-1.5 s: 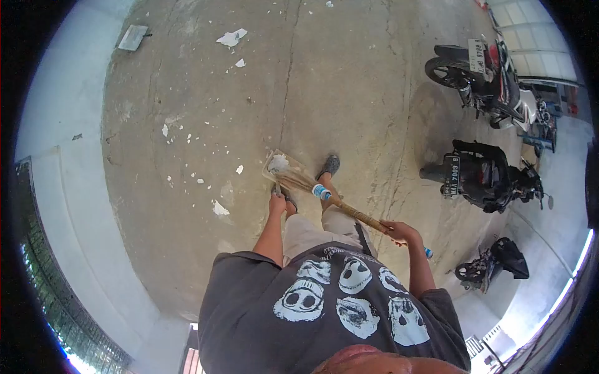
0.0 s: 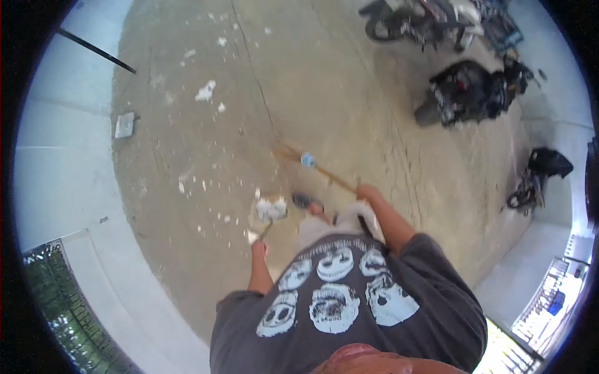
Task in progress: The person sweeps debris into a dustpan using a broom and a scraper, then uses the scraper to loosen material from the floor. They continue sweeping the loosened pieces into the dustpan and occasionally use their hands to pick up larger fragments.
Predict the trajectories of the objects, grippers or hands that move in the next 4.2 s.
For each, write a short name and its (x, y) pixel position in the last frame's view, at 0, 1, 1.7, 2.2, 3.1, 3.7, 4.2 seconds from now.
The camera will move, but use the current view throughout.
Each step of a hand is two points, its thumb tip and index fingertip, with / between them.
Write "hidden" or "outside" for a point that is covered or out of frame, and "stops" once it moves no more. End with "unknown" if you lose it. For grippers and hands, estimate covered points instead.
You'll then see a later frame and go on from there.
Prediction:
stick broom with blue bands: (323, 171) (366, 218) (342, 249) (322, 256) (326, 274) (327, 282) (328, 287)
long-handled beige dustpan: (270, 211) (310, 237) (281, 260) (266, 276) (274, 277) (275, 281) (271, 284)
left hand: (263, 240)/(264, 243) (272, 272)/(277, 275) (257, 295)/(261, 300) (250, 306)/(253, 311) (254, 313)/(258, 317) (256, 314)/(259, 318) (251, 317)/(255, 321)
right hand: (358, 200)/(358, 195) (392, 255)/(395, 250) (353, 299)/(358, 269) (339, 302)/(338, 281) (338, 318)/(337, 309) (340, 324)/(336, 320) (339, 328)/(335, 324)

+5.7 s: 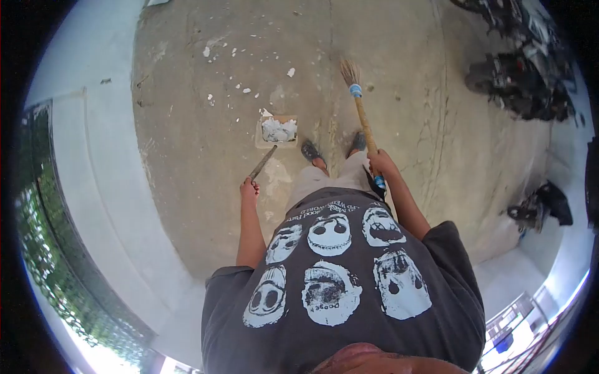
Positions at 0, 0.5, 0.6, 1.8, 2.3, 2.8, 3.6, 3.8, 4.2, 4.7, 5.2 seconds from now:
stick broom with blue bands: (361, 112) (335, 110) (329, 109) (291, 138) (300, 202) (296, 161) (303, 209) (307, 227) (286, 204) (304, 229) (307, 208)
long-handled beige dustpan: (277, 137) (272, 150) (272, 151) (273, 175) (276, 195) (281, 198) (289, 216) (292, 221) (301, 215) stops
left hand: (250, 177)/(253, 181) (263, 176)/(267, 177) (265, 178)/(269, 180) (284, 207)/(287, 209) (292, 216)/(294, 217) (295, 228)/(296, 228) (302, 238)/(303, 239) (305, 236)/(308, 237) (316, 239)/(317, 240) (318, 236)/(320, 236) (319, 240)/(323, 240)
right hand: (369, 155)/(371, 157) (358, 157)/(364, 144) (354, 154)/(360, 136) (341, 163)/(339, 141) (340, 211)/(333, 196) (350, 192)/(343, 162) (347, 222)/(338, 203) (349, 231)/(335, 216) (337, 218)/(323, 195) (345, 230)/(328, 214) (352, 216)/(334, 199)

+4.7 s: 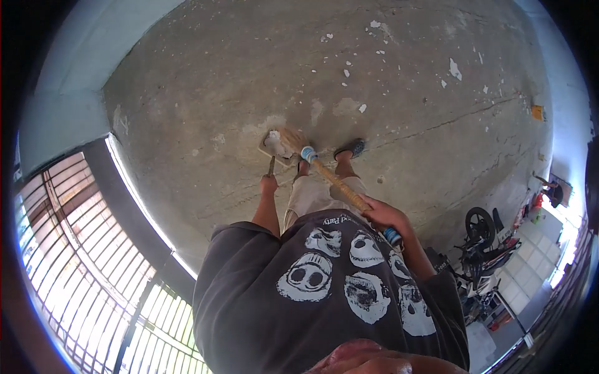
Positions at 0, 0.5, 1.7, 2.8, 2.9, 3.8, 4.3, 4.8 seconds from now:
stick broom with blue bands: (332, 178) (341, 168) (332, 187) (327, 195) (328, 190) (318, 186) (313, 191) (337, 152)
long-handled beige dustpan: (275, 149) (278, 149) (272, 154) (266, 158) (269, 158) (267, 165) stops
left hand: (273, 175)/(270, 176) (269, 178)/(268, 181) (269, 181)/(265, 182) (267, 183)/(264, 184) (264, 186)/(261, 187) (269, 191)/(268, 194) (275, 193)/(268, 192) (257, 182)/(255, 184)
right hand: (365, 213)/(361, 192) (361, 208)/(361, 187) (358, 221)/(353, 201) (360, 227)/(356, 205) (362, 228)/(359, 205) (350, 217)/(345, 192) (341, 215)/(334, 197) (364, 196)/(365, 171)

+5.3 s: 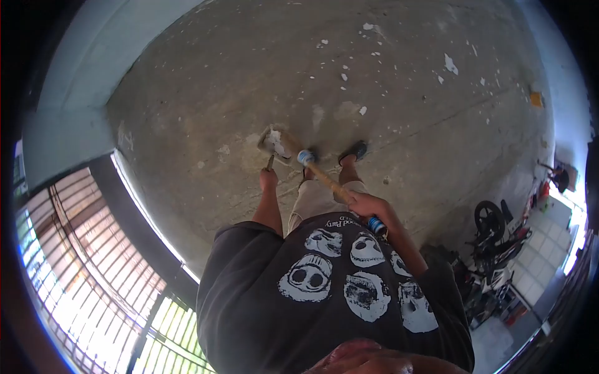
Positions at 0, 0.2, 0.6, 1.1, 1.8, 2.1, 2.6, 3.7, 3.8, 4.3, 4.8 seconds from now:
stick broom with blue bands: (326, 179) (337, 174) (393, 151) (410, 154) (443, 117) (429, 93) (402, 137) (372, 158) (377, 153) (357, 135) (345, 167)
long-handled beige dustpan: (273, 147) (277, 148) (288, 141) (332, 116) (347, 108) (344, 112) (334, 114) (309, 137) (310, 138) (286, 145) (277, 151)
left hand: (271, 168)/(267, 169) (270, 164)/(266, 165) (273, 159)/(270, 160) (315, 138)/(309, 138) (331, 131)/(326, 133) (330, 140)/(326, 142) (336, 137)/(331, 140) (305, 152)/(304, 158) (302, 154)/(301, 159) (283, 170)/(281, 172) (274, 171)/(272, 174)
right hand: (350, 207)/(346, 188) (364, 211)/(363, 189) (404, 206)/(405, 207) (409, 195)/(411, 196) (460, 158)/(460, 160) (444, 127)/(446, 126) (437, 169)/(437, 166) (407, 202)/(411, 201) (411, 200)/(414, 200) (378, 172)/(384, 167) (386, 203)/(390, 198)

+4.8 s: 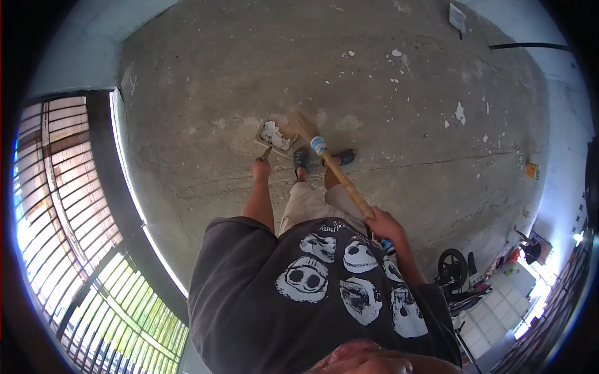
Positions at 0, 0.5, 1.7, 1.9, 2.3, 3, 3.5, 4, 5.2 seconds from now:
stick broom with blue bands: (338, 173) (347, 143) (351, 139) (333, 164) (338, 160) (329, 179) (372, 172) (399, 226) (430, 255)
long-handled beige dustpan: (274, 139) (275, 139) (273, 136) (273, 135) (274, 137) (267, 148) (271, 148) (283, 146) (411, 137)
left hand: (265, 157)/(262, 159) (263, 162)/(261, 165) (268, 161)/(265, 159) (272, 162)/(269, 158) (267, 161)/(263, 163) (263, 173)/(260, 175) (256, 176)/(256, 175) (249, 167)/(247, 165) (388, 116)/(384, 123)
right hand: (367, 219)/(372, 215) (364, 180)/(370, 176) (369, 181)/(375, 172) (363, 208)/(368, 197) (375, 205)/(379, 192) (367, 219)/(370, 206) (396, 227)/(402, 226) (380, 260)/(378, 266) (418, 268)/(411, 270)

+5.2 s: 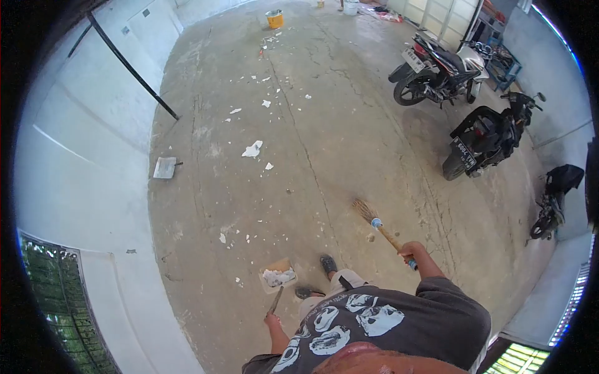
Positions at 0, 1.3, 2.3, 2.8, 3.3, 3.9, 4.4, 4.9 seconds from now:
stick broom with blue bands: (387, 236) (308, 261) (277, 204) (263, 245) (257, 251) (258, 265) (255, 264) (262, 264)
long-handled beige dustpan: (279, 278) (242, 270) (240, 259) (251, 256) (242, 264) (233, 290) (236, 296) (236, 289)
left hand: (268, 312)/(273, 314) (236, 281)/(236, 283) (232, 277)/(235, 280) (243, 277)/(245, 276) (229, 283)/(232, 287) (229, 309)/(227, 307) (225, 315)/(223, 314) (225, 309)/(224, 309)
right hand: (400, 255)/(403, 257) (321, 289)/(323, 297) (290, 226)/(296, 220) (279, 267)/(288, 263) (264, 261)/(265, 261) (266, 288)/(255, 275) (251, 268)/(255, 270) (268, 267)/(272, 265)

